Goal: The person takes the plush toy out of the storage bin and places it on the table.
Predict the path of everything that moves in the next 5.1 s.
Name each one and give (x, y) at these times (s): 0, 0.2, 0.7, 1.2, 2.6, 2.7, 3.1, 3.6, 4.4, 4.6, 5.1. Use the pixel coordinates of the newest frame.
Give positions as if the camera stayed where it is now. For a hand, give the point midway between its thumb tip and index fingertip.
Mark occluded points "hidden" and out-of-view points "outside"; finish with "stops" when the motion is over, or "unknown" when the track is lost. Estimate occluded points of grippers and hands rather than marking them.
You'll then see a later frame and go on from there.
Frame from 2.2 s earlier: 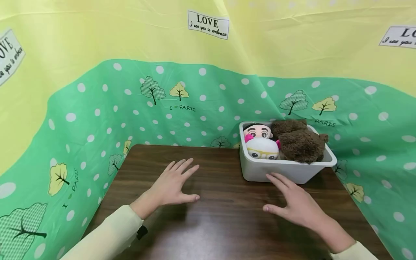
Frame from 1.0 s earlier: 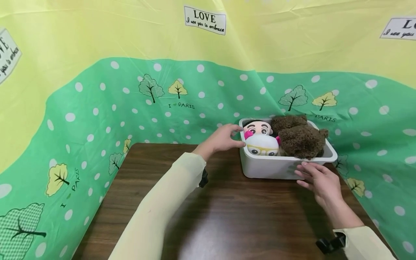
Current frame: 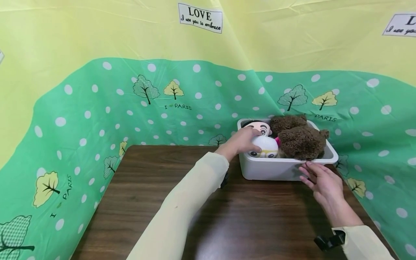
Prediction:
pink and white panda plush with yellow glasses: (265, 148) (265, 148) (266, 149) (267, 145) (193, 122) (184, 127) (161, 138) (153, 141) stops
left hand: (269, 143) (270, 143) (270, 144) (273, 136) (195, 109) (185, 113) (162, 125) (153, 129) (153, 128) (154, 125) (180, 112)

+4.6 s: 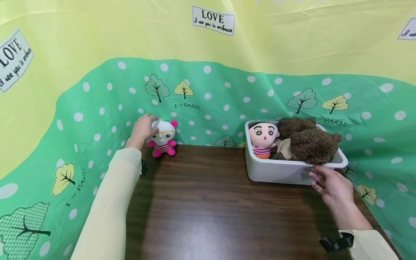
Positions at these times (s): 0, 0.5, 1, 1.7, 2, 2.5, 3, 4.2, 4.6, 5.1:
Shin-chan boy doll in striped shirt: (263, 139) (263, 139) (263, 139) (263, 139) (264, 140) (266, 142) (266, 141) (258, 105) (232, 110) (211, 130)
left hand: (164, 124) (189, 111) (242, 117) (268, 125) (270, 128) (273, 133) (274, 131) (263, 93) (236, 99) (212, 120)

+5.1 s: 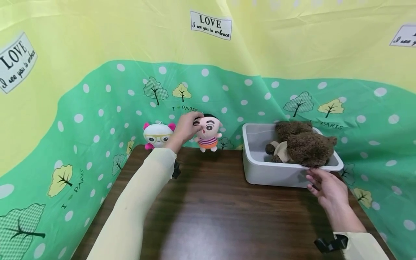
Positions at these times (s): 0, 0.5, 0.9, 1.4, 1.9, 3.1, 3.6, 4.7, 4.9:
Shin-chan boy doll in striped shirt: (208, 132) (203, 142) stops
left hand: (209, 122) (206, 132) (206, 132) (206, 131) (209, 129) (297, 142) (320, 148) stops

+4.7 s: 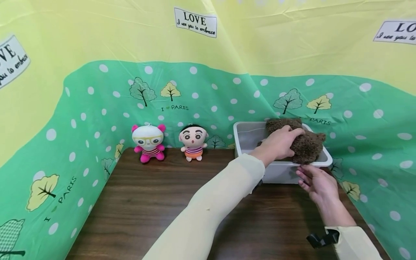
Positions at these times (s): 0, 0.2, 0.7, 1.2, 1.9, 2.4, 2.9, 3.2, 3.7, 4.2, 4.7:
brown teddy bear in beige shirt: (300, 148) (300, 148) (302, 142) (301, 133) (282, 121) (257, 117) (201, 133) (173, 145) (147, 163) (137, 172) (136, 178)
left hand: (309, 144) (309, 144) (311, 134) (314, 120) (291, 93) (258, 86) (198, 102) (169, 118) (139, 138) (130, 147) (130, 153)

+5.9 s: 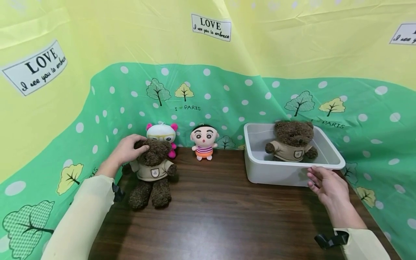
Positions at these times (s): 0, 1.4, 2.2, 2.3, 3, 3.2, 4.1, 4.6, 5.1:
left hand: (152, 143) (219, 126) (291, 127) (296, 129) (301, 129) (300, 129) (304, 136) (305, 136) (308, 128)

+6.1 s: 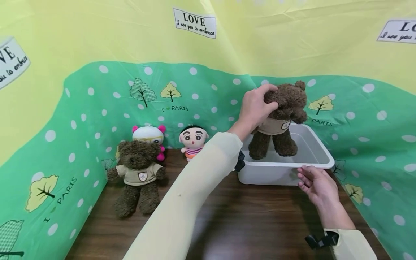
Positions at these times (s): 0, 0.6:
brown teddy bear in beige shirt: (278, 121) (270, 113)
left hand: (284, 94) (271, 81)

